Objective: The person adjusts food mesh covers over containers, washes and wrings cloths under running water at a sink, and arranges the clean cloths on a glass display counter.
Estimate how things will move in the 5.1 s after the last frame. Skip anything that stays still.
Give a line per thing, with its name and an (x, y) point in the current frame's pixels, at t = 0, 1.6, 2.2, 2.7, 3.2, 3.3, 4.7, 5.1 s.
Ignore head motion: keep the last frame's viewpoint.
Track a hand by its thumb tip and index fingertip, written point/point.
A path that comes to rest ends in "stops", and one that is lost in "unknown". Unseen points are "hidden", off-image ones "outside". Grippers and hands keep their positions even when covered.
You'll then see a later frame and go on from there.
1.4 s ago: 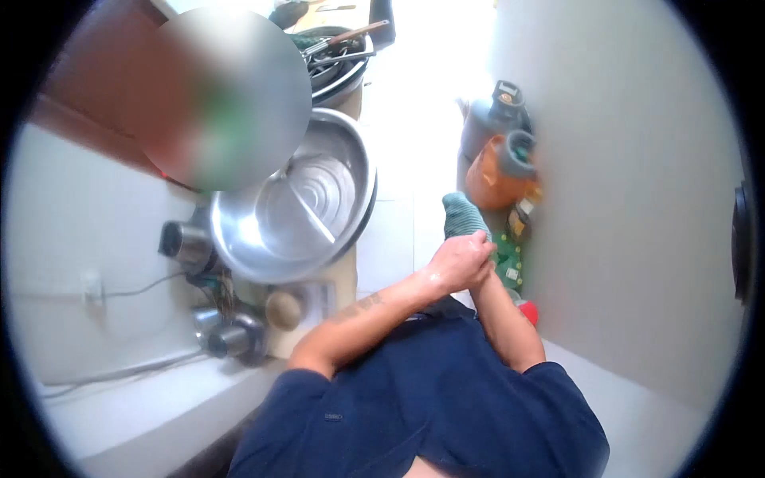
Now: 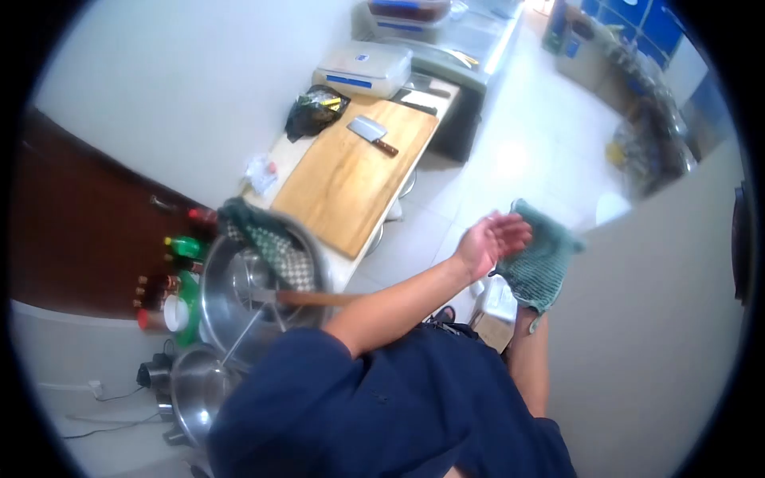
green striped cloth: (538, 255) hidden hidden hidden hidden hidden (477, 30) (477, 30)
brown striped cloth: hidden (528, 13) (512, 26) (491, 1) (476, 28) (476, 27) (484, 14) (484, 19)
left hand: (494, 208)/(520, 218) (540, 13)/(538, 10) (497, 24)/(501, 25) outside (467, 31)/(461, 29) (465, 28)/(459, 26) (468, 13)/(465, 14) (500, 24)/(499, 24)
right hand: (546, 240)/(539, 223) (549, 15)/(545, 17) (515, 17)/(511, 19) outside (475, 20)/(471, 19) (473, 19)/(469, 18) (476, 8)/(476, 8) (497, 21)/(495, 20)

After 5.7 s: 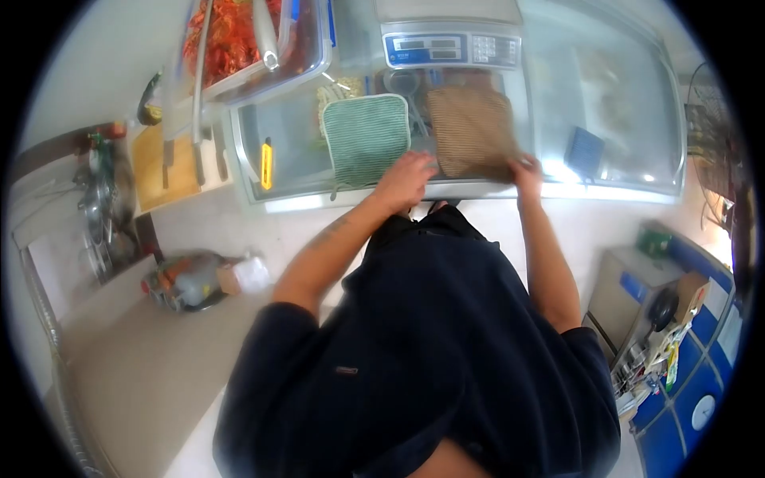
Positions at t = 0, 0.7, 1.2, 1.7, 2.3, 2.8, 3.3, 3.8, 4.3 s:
green striped cloth: (367, 139) (365, 139) (367, 139) (362, 137) (359, 135) (359, 130) (372, 132) (333, 153) (333, 153)
small blue scouring pad: (585, 153) (585, 153) (585, 153) (585, 153) (585, 153) (585, 153) (585, 153) (591, 158) (561, 141)
left hand: (421, 179)/(432, 171) (333, 154)/(337, 146) (339, 144)/(343, 135) (331, 135)/(340, 117) (334, 146)/(342, 126) (328, 182)/(338, 170) (346, 141)/(353, 123) (333, 228)/(326, 217) (358, 295)/(357, 292)
right hand: (509, 160)/(521, 157) (509, 166)/(519, 167) (479, 124)/(486, 104) (399, 153)/(415, 138) (407, 158)/(420, 149) (394, 111)/(386, 100) (437, 180)/(432, 172) (584, 176)/(594, 166) (563, 162)/(572, 146)

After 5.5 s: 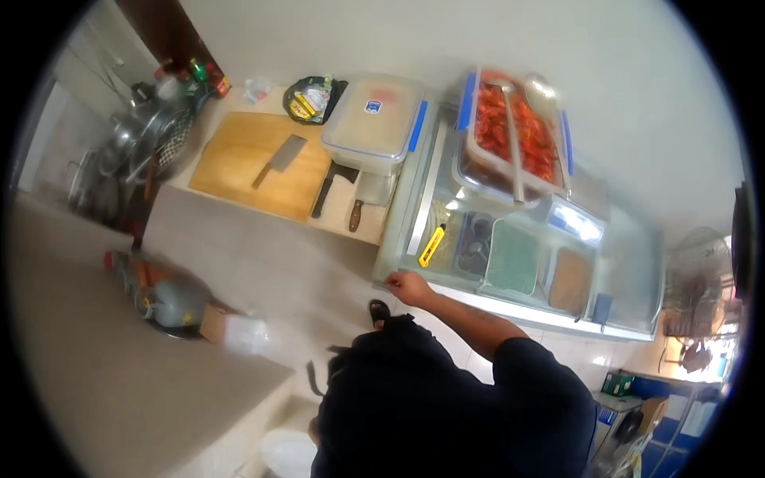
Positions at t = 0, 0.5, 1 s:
left hand: (328, 416)/(329, 419) (270, 381)/(270, 384) (236, 341)/(240, 340)
right hand: (390, 289)/(389, 284) (397, 300)/(402, 298) (344, 297)/(347, 297)

